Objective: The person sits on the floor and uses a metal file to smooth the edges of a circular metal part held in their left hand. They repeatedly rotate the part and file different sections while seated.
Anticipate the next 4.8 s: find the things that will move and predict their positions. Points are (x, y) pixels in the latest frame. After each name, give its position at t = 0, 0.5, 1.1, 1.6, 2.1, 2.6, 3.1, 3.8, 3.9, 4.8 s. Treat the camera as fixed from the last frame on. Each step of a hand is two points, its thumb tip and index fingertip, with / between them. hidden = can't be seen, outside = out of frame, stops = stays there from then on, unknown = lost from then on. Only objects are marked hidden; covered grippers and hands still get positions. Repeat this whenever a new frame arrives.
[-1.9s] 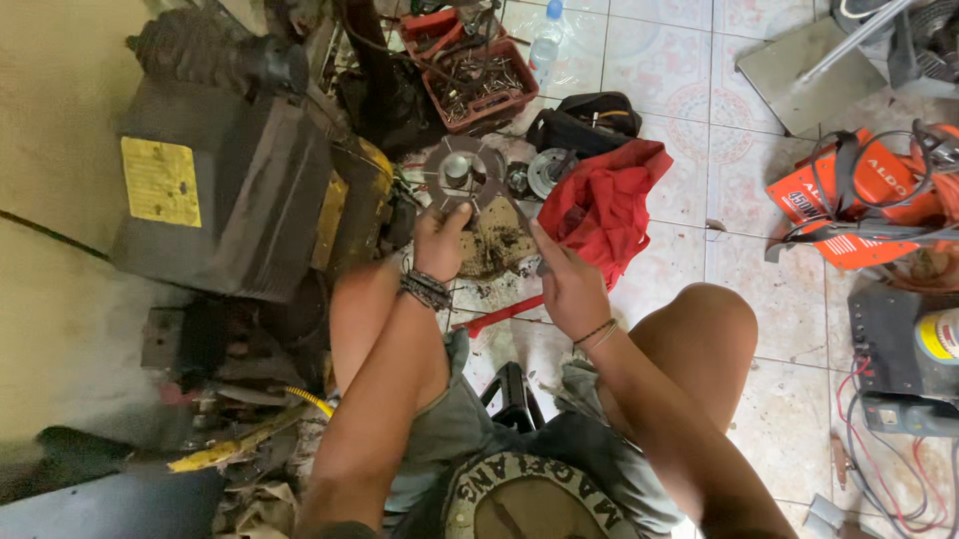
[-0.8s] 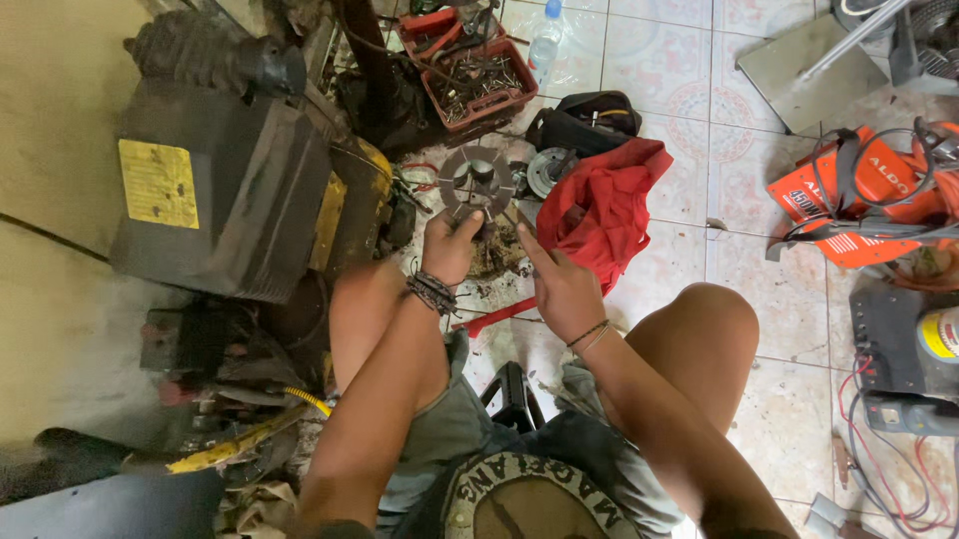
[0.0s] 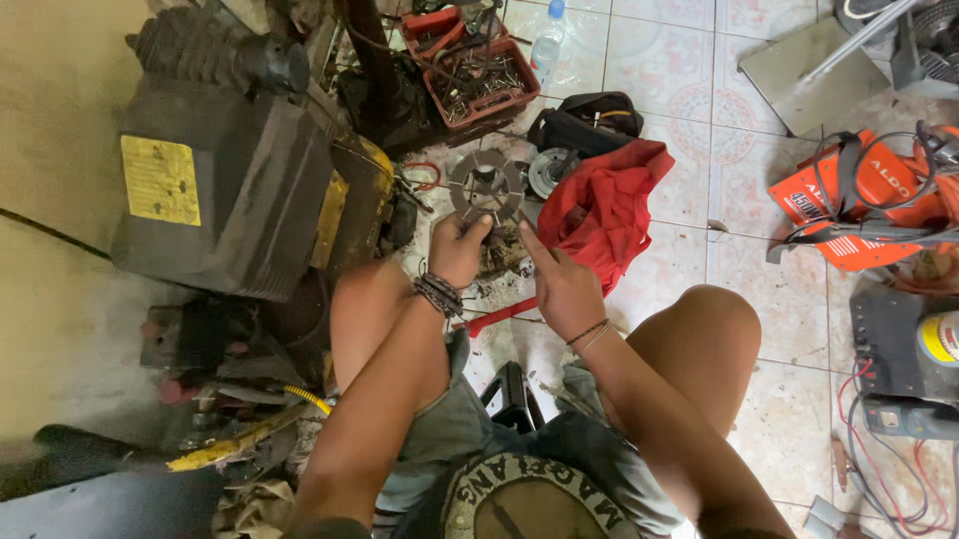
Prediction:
left hand: (484, 215)/(488, 227) (469, 211)/(479, 216) (475, 213)/(485, 220) (472, 211)/(480, 220) (491, 204)/(481, 238) (470, 218)/(479, 220) (479, 218)/(486, 229) (484, 206)/(480, 240) (486, 214)/(480, 246) (475, 209)/(478, 236)

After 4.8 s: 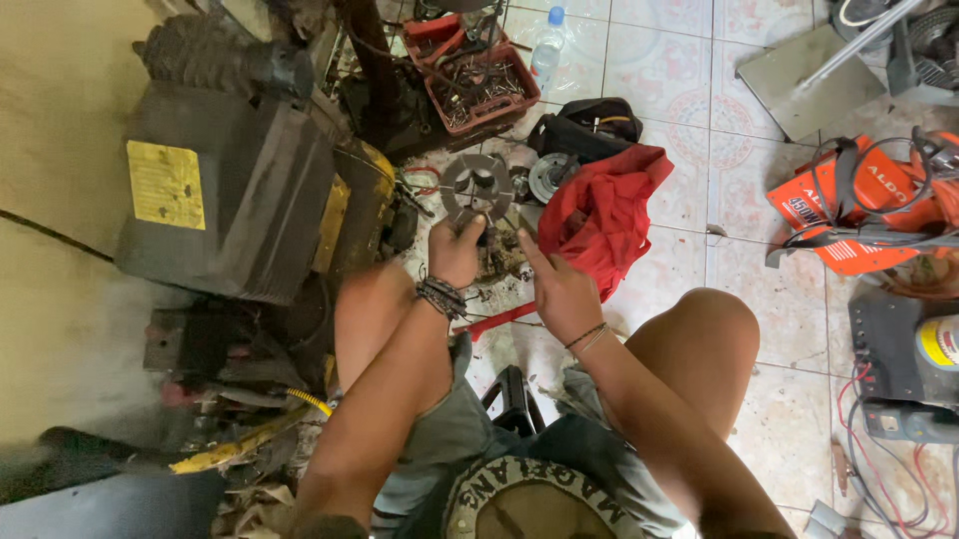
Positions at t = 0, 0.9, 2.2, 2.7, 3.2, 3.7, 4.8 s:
segmented metal ring disc: (477, 190) (456, 182) (459, 184) (468, 185) (424, 168) (477, 180) (454, 177)
flat metal file: (514, 223) (509, 230) (508, 227) (508, 227) (503, 245) (517, 219) (514, 227)
left hand: (476, 214)/(479, 240) (455, 214)/(459, 240) (462, 210)/(457, 240) (472, 207)/(465, 242) (434, 199)/(436, 227) (474, 201)/(474, 231) (457, 207)/(462, 230)
right hand: (540, 274)/(521, 236) (540, 282)/(520, 246) (535, 275)/(514, 240) (535, 278)/(516, 238) (540, 289)/(517, 258) (547, 268)/(523, 230) (548, 278)/(526, 241)

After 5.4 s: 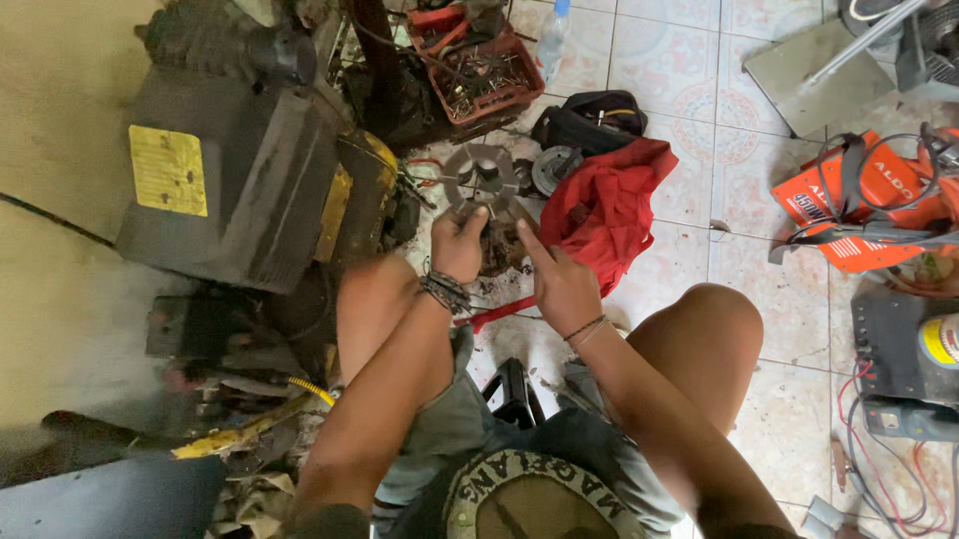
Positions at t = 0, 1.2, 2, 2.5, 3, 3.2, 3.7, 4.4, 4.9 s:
segmented metal ring disc: (479, 180) (476, 173) (426, 156) (486, 175) (467, 170) (462, 169) (489, 183) (473, 171) (476, 175)
left hand: (479, 201)/(485, 227) (474, 195)/(467, 232) (436, 185)/(438, 214) (474, 203)/(477, 230) (466, 196)/(474, 214) (463, 188)/(461, 218) (485, 211)/(482, 237) (475, 192)/(470, 230) (475, 195)/(482, 220)

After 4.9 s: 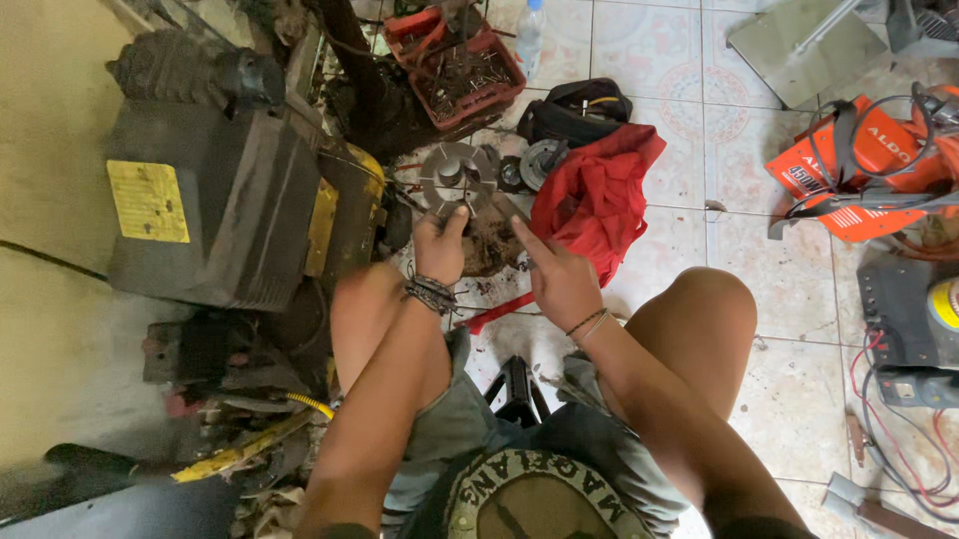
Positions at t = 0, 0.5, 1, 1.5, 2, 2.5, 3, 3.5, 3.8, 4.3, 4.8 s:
left hand: (460, 199)/(468, 224) (448, 208)/(457, 224) (481, 194)/(473, 236) (451, 196)/(456, 225) (452, 193)/(455, 223) (455, 203)/(459, 232) (456, 207)/(463, 225) (452, 196)/(455, 222) (466, 209)/(457, 243) (450, 208)/(445, 242) (452, 198)/(447, 234)

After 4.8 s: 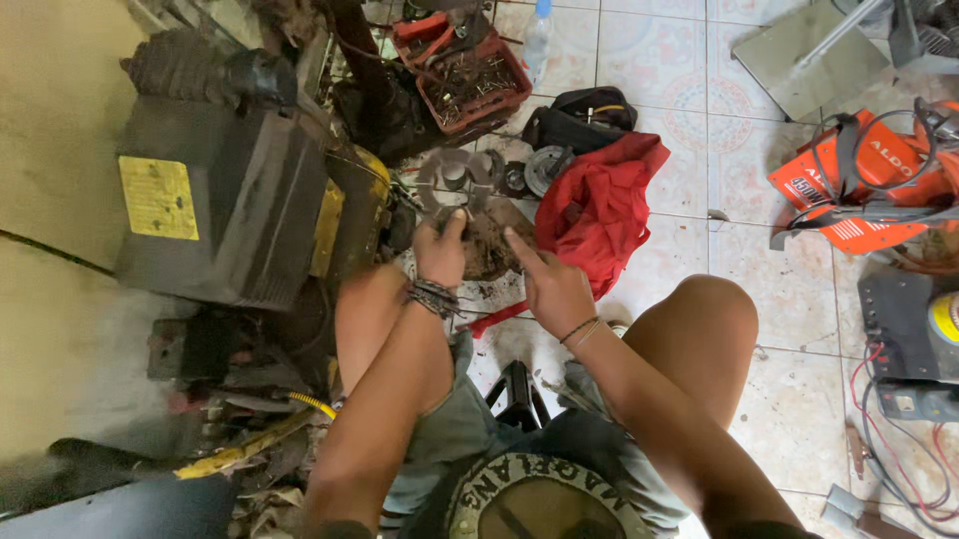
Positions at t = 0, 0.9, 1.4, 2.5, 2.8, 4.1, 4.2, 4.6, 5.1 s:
segmented metal ring disc: (456, 183) (463, 178) (452, 178) (473, 190) (413, 165) (453, 176) (452, 176) (471, 186) (435, 167)
flat metal file: (499, 222) (516, 212) (501, 222) (501, 228) (490, 242) (502, 219) (502, 218) (506, 222) (514, 216)
left hand: (459, 201)/(453, 237) (455, 203)/(464, 229) (455, 209)/(463, 212) (468, 212)/(470, 245) (421, 194)/(434, 213) (455, 203)/(465, 212) (451, 207)/(462, 216) (469, 217)/(478, 235) (441, 193)/(452, 216)
right hand: (531, 274)/(508, 238) (546, 264)/(523, 222) (534, 274)/(511, 234) (529, 271)/(508, 236) (532, 287)/(509, 258) (541, 268)/(517, 233) (540, 268)/(515, 233) (536, 269)/(513, 232) (548, 270)/(527, 234)

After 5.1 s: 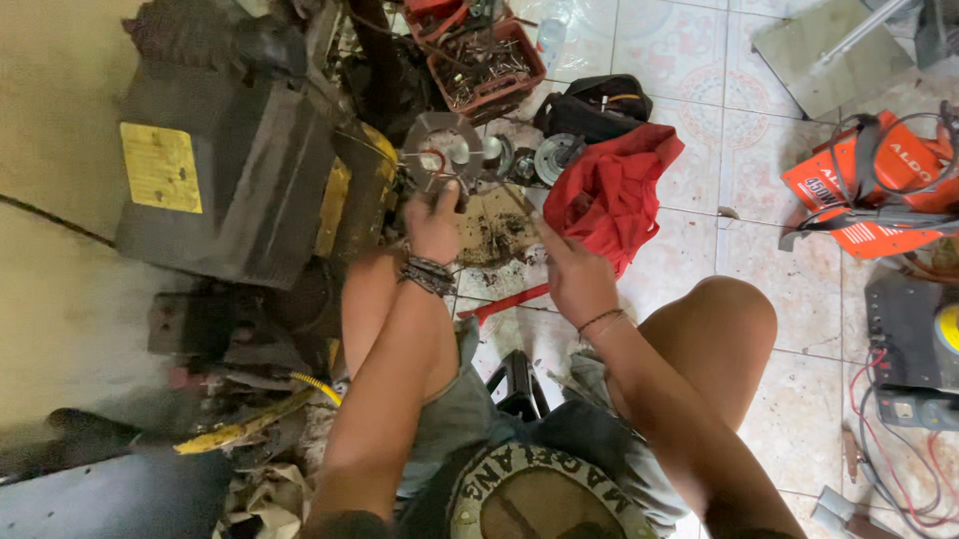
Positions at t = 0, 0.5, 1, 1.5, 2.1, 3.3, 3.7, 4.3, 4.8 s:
segmented metal ring disc: (442, 151) (479, 166) (478, 170) (488, 173) (479, 171) (479, 169) (479, 169) (492, 179) (479, 173)
left hand: (447, 179)/(457, 203) (465, 197)/(474, 205) (471, 202)/(478, 210) (491, 189)/(494, 218) (475, 205)/(481, 218) (471, 206)/(478, 214) (473, 207)/(483, 208) (482, 212)/(489, 230) (466, 203)/(474, 224)

